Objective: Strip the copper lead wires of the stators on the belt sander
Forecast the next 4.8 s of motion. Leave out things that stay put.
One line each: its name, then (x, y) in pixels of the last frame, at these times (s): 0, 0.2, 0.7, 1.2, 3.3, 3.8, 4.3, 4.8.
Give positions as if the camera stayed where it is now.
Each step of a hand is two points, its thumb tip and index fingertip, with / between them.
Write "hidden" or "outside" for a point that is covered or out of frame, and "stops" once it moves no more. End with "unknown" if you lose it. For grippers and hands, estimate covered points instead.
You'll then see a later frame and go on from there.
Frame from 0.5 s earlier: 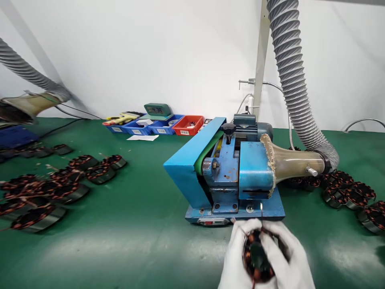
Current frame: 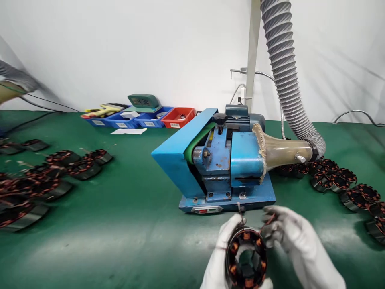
copper-wound stator: (253, 253) (255, 261) (247, 216) (250, 203) hidden hidden hidden hidden
copper-wound stator: (321, 181) (321, 181) (321, 181) (321, 181) hidden (325, 183) (261, 244) (255, 260)
right hand: (280, 213)/(271, 218) (254, 218)/(254, 217) (246, 207)/(242, 197) (251, 195)/(245, 194) unknown

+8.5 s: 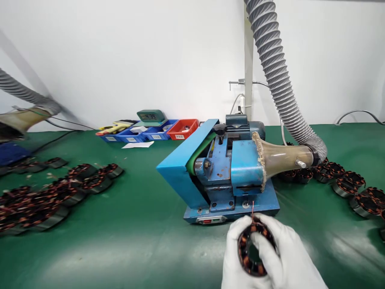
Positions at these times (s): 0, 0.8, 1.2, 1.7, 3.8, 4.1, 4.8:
copper-wound stator: (256, 249) (248, 230) (247, 211) (249, 208) outside outside (250, 224)
left hand: (250, 242)/(244, 226) (245, 208)/(246, 209) (241, 190)/(243, 200) (269, 217)/(246, 194) unknown
right hand: (257, 237)/(253, 219) (252, 216)/(245, 211) (250, 199)/(242, 200) (249, 196)/(243, 197) (269, 285)/(249, 257) (266, 273)/(257, 270) (247, 210)/(240, 203)

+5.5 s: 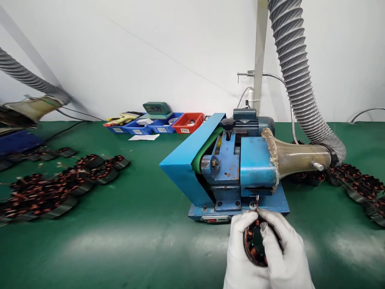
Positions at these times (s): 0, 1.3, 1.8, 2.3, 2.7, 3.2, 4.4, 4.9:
copper-wound stator: (262, 243) hidden (242, 282) outside (271, 278) (268, 261) (262, 215) (266, 276)
right hand: (264, 228)/(252, 214) (345, 223)/(335, 213) (301, 247)/(294, 248) outside (316, 248)/(303, 231) (272, 232)/(271, 213) (262, 202)/(255, 195) (270, 270)/(264, 250)

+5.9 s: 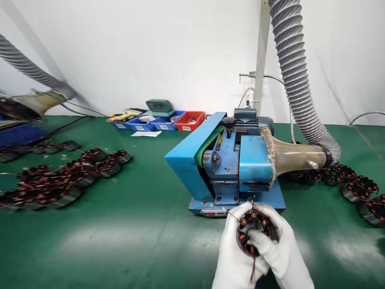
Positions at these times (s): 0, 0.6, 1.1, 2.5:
copper-wound stator: (255, 233) (256, 211) (256, 207) hidden
left hand: (244, 208)/(250, 212) (250, 195)/(252, 200) (266, 198)/(256, 191) unknown
right hand: (251, 228)/(250, 210) (257, 206)/(251, 200) (257, 194)/(251, 191) (291, 199)/(284, 194)

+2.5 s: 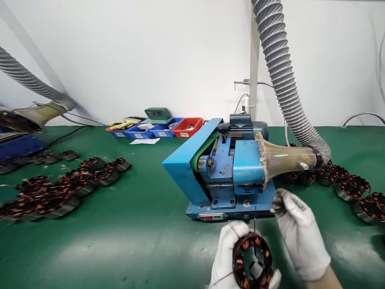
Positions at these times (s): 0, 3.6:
right hand: (280, 199)/(276, 195) (290, 261)/(280, 255)

